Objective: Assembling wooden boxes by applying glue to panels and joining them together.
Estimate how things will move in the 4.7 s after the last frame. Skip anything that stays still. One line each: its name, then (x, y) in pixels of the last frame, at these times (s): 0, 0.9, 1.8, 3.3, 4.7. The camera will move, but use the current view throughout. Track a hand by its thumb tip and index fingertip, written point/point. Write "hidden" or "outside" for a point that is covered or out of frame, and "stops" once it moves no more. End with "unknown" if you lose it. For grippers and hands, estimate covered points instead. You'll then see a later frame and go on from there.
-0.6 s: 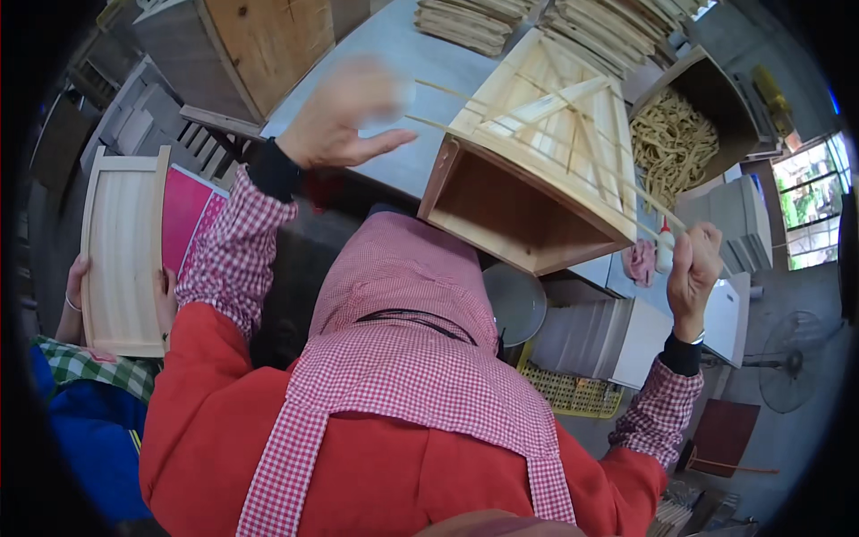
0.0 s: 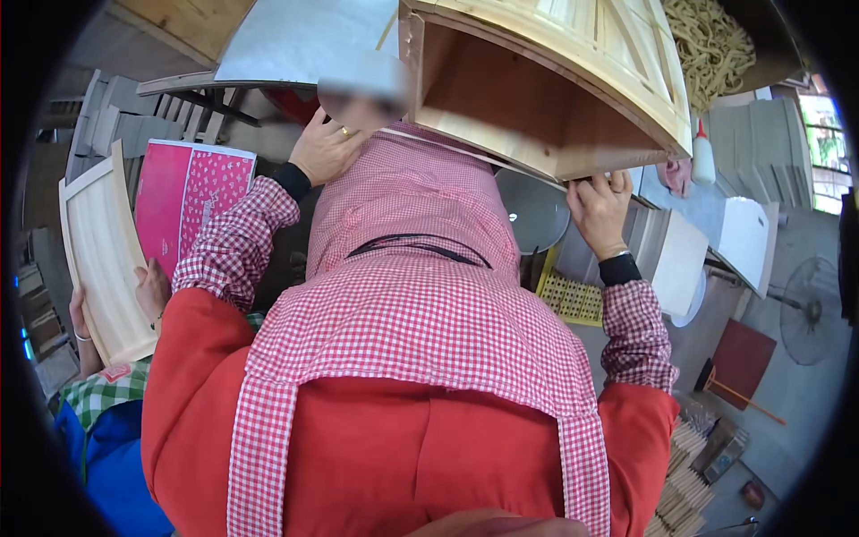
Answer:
wooden box with cross braces: (537, 81) (527, 42) outside outside outside
tan rubber band: (470, 152) (484, 33) stops
left hand: (361, 141)/(384, 114) outside outside outside outside
right hand: (579, 185)/(583, 183) outside/(630, 11) (563, 4)/outside (644, 38)/(638, 36) unknown

